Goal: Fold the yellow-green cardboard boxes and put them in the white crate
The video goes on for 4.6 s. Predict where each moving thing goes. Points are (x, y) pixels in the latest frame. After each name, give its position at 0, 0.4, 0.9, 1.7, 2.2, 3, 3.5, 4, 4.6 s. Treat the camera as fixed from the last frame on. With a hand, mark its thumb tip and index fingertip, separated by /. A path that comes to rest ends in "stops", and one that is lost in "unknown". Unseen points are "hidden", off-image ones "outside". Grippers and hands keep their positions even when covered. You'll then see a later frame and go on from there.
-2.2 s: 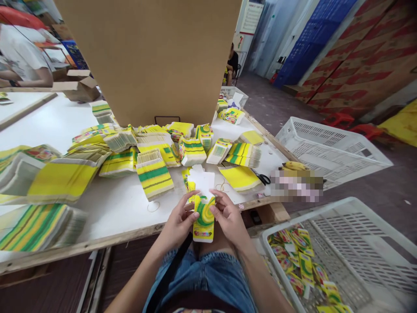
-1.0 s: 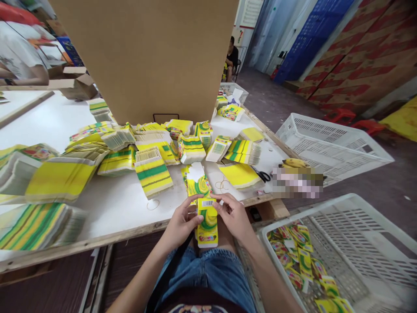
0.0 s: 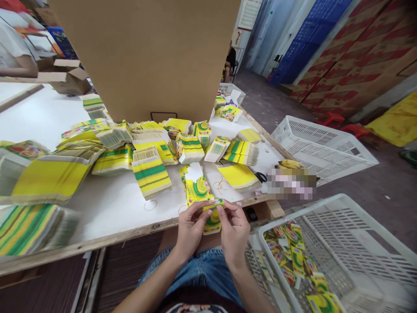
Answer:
yellow-green cardboard box: (197, 184) (197, 184) (200, 186) (200, 199) (206, 214) (210, 219) (213, 223) hidden hidden
yellow-green cardboard box: hidden hidden hidden hidden hidden (198, 183) (198, 183) (198, 183) (202, 191)
left hand: (213, 211)/(213, 205) (202, 206)/(204, 198) (196, 202)/(198, 196) (198, 199)/(197, 196) (202, 212)/(200, 196) (207, 215)/(206, 196) (211, 217)/(207, 199) (202, 208)/(205, 197) (193, 197)/(189, 186)
right hand: (218, 207)/(220, 202) (255, 198)/(256, 192) (214, 192)/(214, 191) (206, 207)/(206, 210) (213, 200)/(210, 196) (211, 206)/(211, 195) (214, 201)/(211, 198) (233, 198)/(233, 194) (215, 194)/(214, 193)

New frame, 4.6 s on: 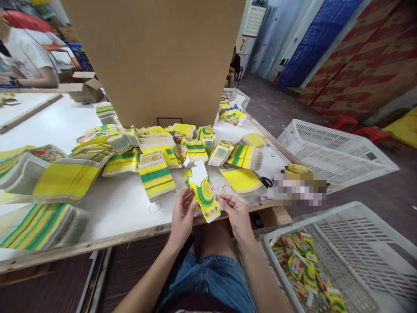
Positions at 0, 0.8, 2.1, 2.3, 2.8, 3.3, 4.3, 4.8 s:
yellow-green cardboard box: (205, 194) (205, 204) (213, 226) (214, 228) (222, 228) hidden hidden hidden
yellow-green cardboard box: hidden hidden (201, 188) (201, 188) (201, 188) (201, 188) (204, 207) (207, 210)
left hand: (196, 201)/(192, 189) (200, 202)/(202, 196) (210, 220)/(210, 200) (209, 220)/(209, 201) (222, 226)/(221, 205) (205, 212)/(208, 201) (202, 204)/(205, 201) (205, 210)/(197, 190)
right hand: (218, 198)/(217, 197) (210, 211)/(210, 214) (215, 213)/(215, 202) (216, 209)/(214, 202) (223, 210)/(221, 207) (243, 206)/(244, 201) (211, 211)/(211, 210) (213, 209)/(217, 194)

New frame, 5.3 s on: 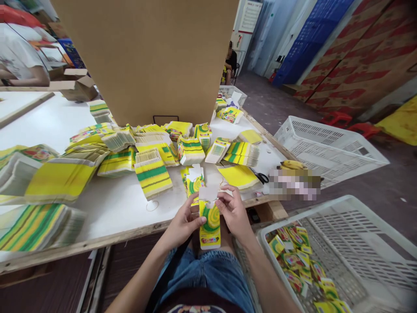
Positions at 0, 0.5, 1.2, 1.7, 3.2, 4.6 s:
yellow-green cardboard box: (195, 182) (195, 182) (195, 182) (195, 182) (199, 195) (205, 211)
left hand: (206, 218)/(202, 193) (209, 214)/(209, 196) (207, 213)/(207, 194) (207, 212)/(205, 193) (190, 198)/(192, 189) (202, 210)/(197, 191)
right hand: (218, 199)/(216, 191) (213, 209)/(213, 199) (213, 208)/(212, 198) (212, 209)/(211, 197) (210, 199)/(211, 198) (214, 207)/(213, 192)

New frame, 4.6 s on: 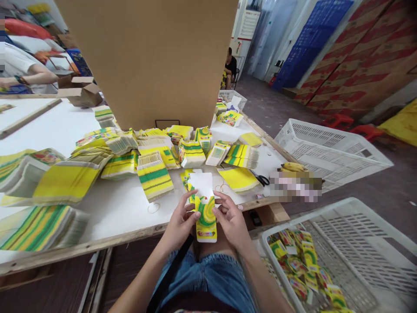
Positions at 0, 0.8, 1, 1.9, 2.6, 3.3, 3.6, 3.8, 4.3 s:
yellow-green cardboard box: (205, 212) (208, 223) (208, 223) hidden hidden hidden hidden hidden hidden
yellow-green cardboard box: hidden (198, 186) (198, 186) (197, 191) (201, 190) (199, 203) (201, 202) (203, 203) (209, 225)
left hand: (202, 211)/(198, 193) (208, 218)/(208, 199) (208, 218)/(208, 198) (199, 206)/(197, 193) (200, 212)/(203, 200) (196, 206)/(204, 196) (199, 201)/(203, 197) (200, 204)/(197, 193) (204, 227)/(201, 207)
right hand: (214, 209)/(214, 194) (212, 214)/(210, 199) (212, 213)/(210, 201) (275, 211)/(284, 201) (209, 198)/(208, 192) (206, 210)/(207, 205) (206, 212)/(205, 213) (207, 211)/(209, 217) (216, 210)/(214, 207)

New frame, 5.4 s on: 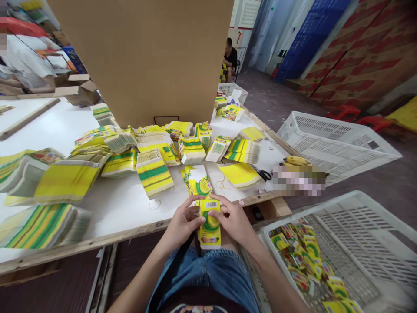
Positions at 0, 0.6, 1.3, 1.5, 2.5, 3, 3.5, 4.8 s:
yellow-green cardboard box: (199, 183) (199, 183) (199, 194) (197, 200) (200, 206) (206, 224) (206, 223) hidden
yellow-green cardboard box: hidden hidden hidden hidden hidden (196, 181) (196, 181) (202, 187)
left hand: (206, 218)/(204, 199) (203, 207)/(207, 197) (193, 197)/(198, 189) (196, 202)/(202, 196) (198, 207)/(189, 187) (203, 226)/(200, 199) (207, 220)/(207, 199) (204, 210)/(206, 198)
right hand: (211, 210)/(208, 196) (246, 199)/(248, 193) (211, 196)/(212, 196) (207, 205)/(210, 203) (207, 210)/(212, 193) (213, 208)/(211, 214) (212, 210)/(211, 200) (213, 194)/(215, 191)

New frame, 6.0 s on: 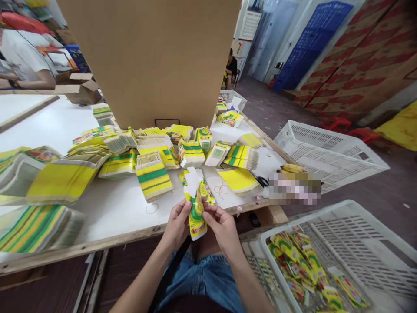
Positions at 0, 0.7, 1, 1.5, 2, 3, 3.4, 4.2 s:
yellow-green cardboard box: (195, 208) (195, 212) (194, 214) (191, 223) (197, 214) (201, 211) (205, 217) (209, 229)
left hand: (192, 203)/(198, 201) (191, 204)/(203, 207) (192, 204)/(203, 208) (194, 207)/(203, 214) (197, 205)/(200, 200) (199, 211)/(195, 199) (201, 217)/(197, 192) (204, 225)/(203, 202)
right hand: (203, 213)/(202, 210) (204, 217)/(201, 196) (204, 217)/(201, 200) (204, 221)/(202, 211) (203, 212)/(201, 205) (201, 216)/(202, 220) (213, 213)/(214, 194) (219, 208)/(212, 203)

